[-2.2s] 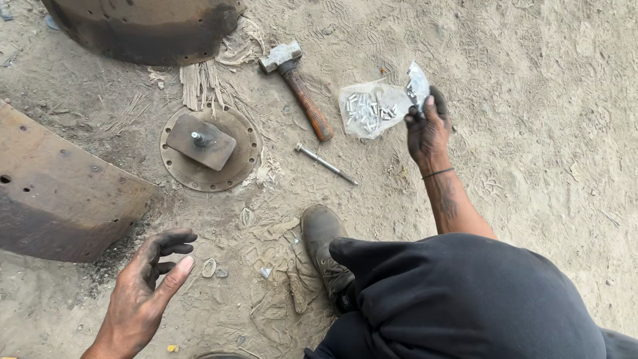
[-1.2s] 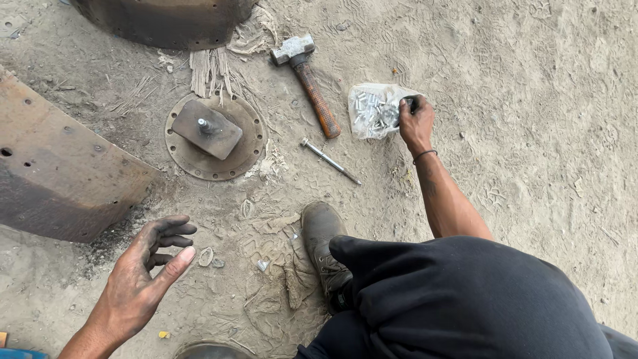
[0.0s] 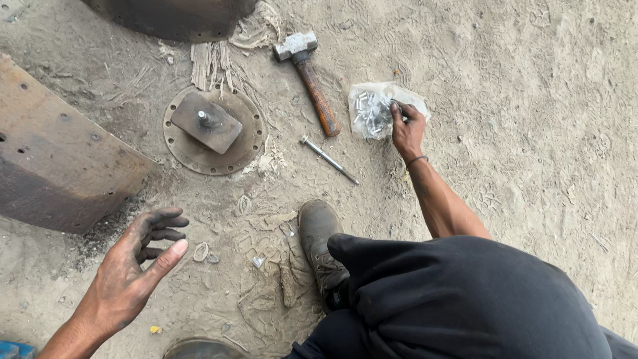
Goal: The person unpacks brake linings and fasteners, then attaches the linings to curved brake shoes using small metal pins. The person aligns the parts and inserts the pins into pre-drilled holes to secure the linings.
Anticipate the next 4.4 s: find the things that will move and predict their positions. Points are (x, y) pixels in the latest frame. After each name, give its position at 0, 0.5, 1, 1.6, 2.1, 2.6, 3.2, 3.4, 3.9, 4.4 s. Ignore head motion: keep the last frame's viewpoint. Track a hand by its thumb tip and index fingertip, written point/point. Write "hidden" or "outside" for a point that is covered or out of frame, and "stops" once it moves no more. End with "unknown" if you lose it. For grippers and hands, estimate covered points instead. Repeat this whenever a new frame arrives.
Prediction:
small clear plastic packet: (397, 108) (401, 109) (400, 105) (398, 103) (405, 103) (425, 114) (486, 143) stops
left hand: (186, 242)/(178, 214) (181, 245)/(177, 214) (183, 242)/(176, 216) (185, 241)/(177, 217) (184, 241)/(175, 216) (186, 242)/(176, 220) (188, 253)/(180, 227) (187, 254)/(172, 237) (113, 229)/(81, 218) outside
right hand: (399, 102)/(396, 104) (404, 100)/(402, 97) (409, 97)/(404, 101) (397, 99)/(395, 94) (406, 97)/(405, 93) (451, 114)/(447, 112) (383, 117)/(391, 102) (370, 116)/(379, 99) (373, 108)/(377, 100) (264, 133)/(258, 119)

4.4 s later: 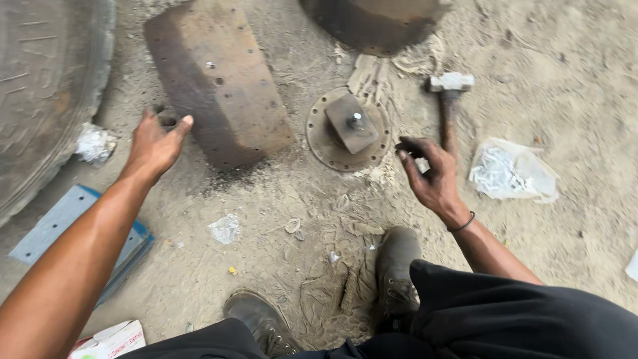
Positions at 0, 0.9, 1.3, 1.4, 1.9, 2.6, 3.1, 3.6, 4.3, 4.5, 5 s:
rusty curved brake shoe: (219, 85) (240, 119) (265, 164) (261, 161) (273, 153) stops
blue-grey brake lining with holes: (65, 234) (65, 234) (65, 234) (65, 234) (65, 234) (65, 234) (65, 234) (65, 234) (65, 234) (60, 238) (92, 318)
left hand: (188, 119)/(159, 106) (187, 100)/(177, 109) (241, 176)/(224, 168) (235, 182)/(226, 182) (226, 172)/(204, 153) (134, 224)/(93, 196) (144, 343)/(120, 331) (116, 353)/(92, 354) (109, 261)/(107, 242) (115, 262)/(108, 243) (125, 315)/(112, 312)
right hand: (399, 152)/(400, 138) (303, 113)/(305, 99) (306, 170)/(320, 139) (309, 173)/(319, 143) (410, 172)/(415, 164) (372, 143)/(380, 109) (212, 142)/(201, 79) (239, 158)/(222, 124) (272, 242)/(258, 225) (273, 245)/(257, 229) (276, 255)/(260, 234)

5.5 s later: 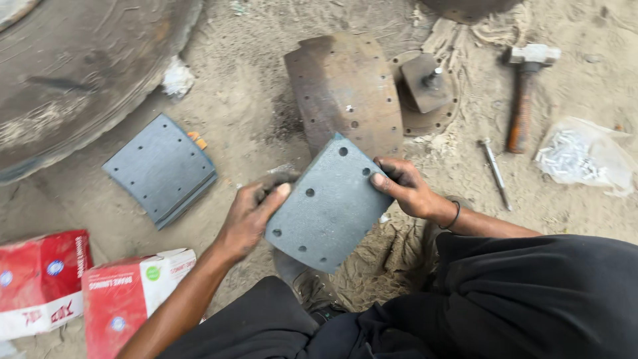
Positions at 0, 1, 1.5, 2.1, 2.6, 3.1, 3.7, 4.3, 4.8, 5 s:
blue-grey brake lining with holes: (329, 202) (379, 148) (368, 222) (371, 161) (362, 156) (357, 152) stops
left hand: (289, 195)/(297, 186) (337, 179)/(324, 180) (332, 242)/(319, 242) (330, 189)/(299, 174) (332, 174)/(305, 150) (331, 167)/(304, 144) (331, 165)/(304, 144) (334, 166)/(305, 147) (327, 165)/(303, 144) (327, 166)/(305, 146)
right hand: (375, 180)/(369, 184) (432, 158)/(420, 152) (412, 228)/(403, 225) (410, 173)/(416, 151) (402, 162)/(405, 139) (399, 155)/(401, 135) (399, 151)/(400, 132) (402, 150)/(399, 133) (395, 147)/(394, 130) (397, 145)/(396, 129)

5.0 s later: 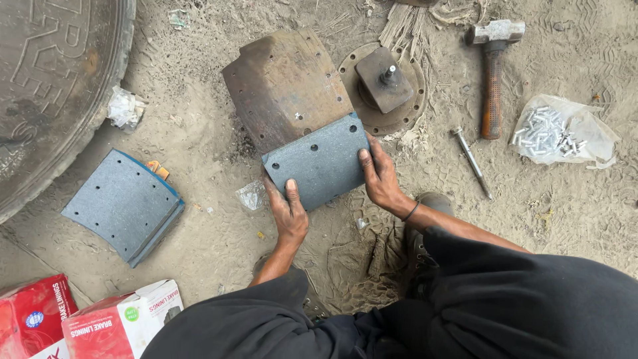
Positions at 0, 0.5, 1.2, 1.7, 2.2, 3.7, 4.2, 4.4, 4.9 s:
small silver pin: hidden hidden hidden hidden (581, 132) (382, 152) (367, 145) stops
left hand: (292, 184)/(268, 164) (294, 183)/(269, 163) (290, 179)/(261, 169) (279, 187)/(250, 175) (282, 189)/(259, 172) (292, 176)/(264, 161) (295, 177)/(270, 160) stops
right hand: (362, 151)/(361, 130) (363, 150)/(358, 130) (528, 149)/(542, 135) (564, 140)/(574, 115) (581, 127)/(584, 124) (393, 158)/(390, 151) (371, 149)/(370, 145) (372, 148)/(370, 147) (370, 147)/(377, 148)

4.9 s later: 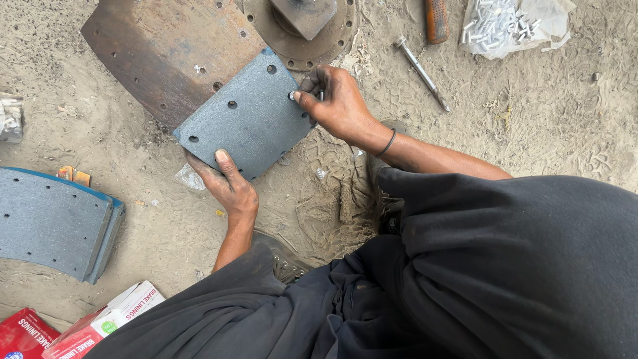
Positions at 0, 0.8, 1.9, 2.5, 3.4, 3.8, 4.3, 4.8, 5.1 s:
blue-grey brake lining with holes: (245, 116) (241, 119) (246, 125) (245, 127) (250, 119) (248, 125) (246, 124) (242, 131) (244, 130)
small silver pin: (321, 96) hidden hidden (226, 193) (149, 297) (118, 282) (126, 273) hidden hidden
left hand: (224, 156)/(192, 142) (221, 155)/(188, 142) (225, 159)/(189, 142) (221, 164)/(189, 146) (224, 202)/(219, 191) (190, 177)/(186, 166) (190, 171)/(188, 160) (200, 162)/(193, 149) (205, 157)/(199, 142)
right hand: (297, 98)/(306, 97) (292, 100)/(299, 87) (298, 112)/(296, 104) (295, 145)/(292, 137) (271, 183)/(271, 179) (256, 171)/(265, 174) (257, 166)/(266, 169) stops

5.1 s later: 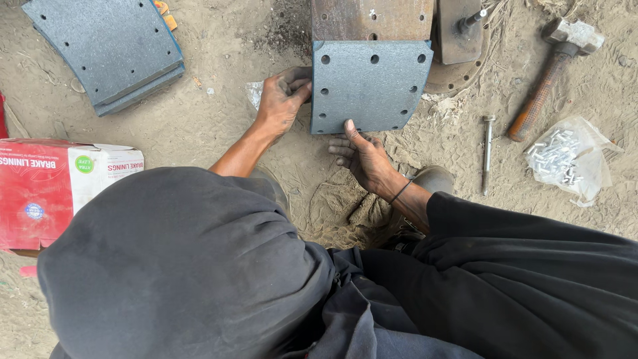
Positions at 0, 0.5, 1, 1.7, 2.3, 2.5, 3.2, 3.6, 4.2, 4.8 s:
rusty curved brake shoe: (372, 21) (372, 21) (372, 21) (372, 21) (372, 21) (372, 21) (372, 21) (355, 16) (361, 27) outside
blue-grey brake lining with holes: (370, 87) (371, 87) (372, 85) (382, 81) (398, 92) (383, 77) (366, 90) (358, 88) (362, 96) (352, 87)
small silver pin: hidden hidden (328, 83) (341, 75) (341, 75) (341, 75) (341, 75) (329, 60) (330, 74) (341, 74)
left hand: (313, 87)/(316, 73) (317, 87)/(322, 78) (327, 104)/(325, 86) (350, 106)/(339, 87) (362, 100)/(354, 81) (351, 101)/(346, 80) (244, 118)/(231, 75) (330, 125)/(296, 89) (337, 123)/(308, 100) (332, 97)/(301, 83)
right hand: (350, 122)/(338, 135) (352, 123)/(339, 136) (353, 123)/(341, 134) (364, 126)/(357, 134) (495, 180)/(485, 181) (453, 176)/(452, 176) (493, 8)/(487, 11) (455, 24)/(422, 16) (461, 17)/(411, 23) outside/(406, 9)

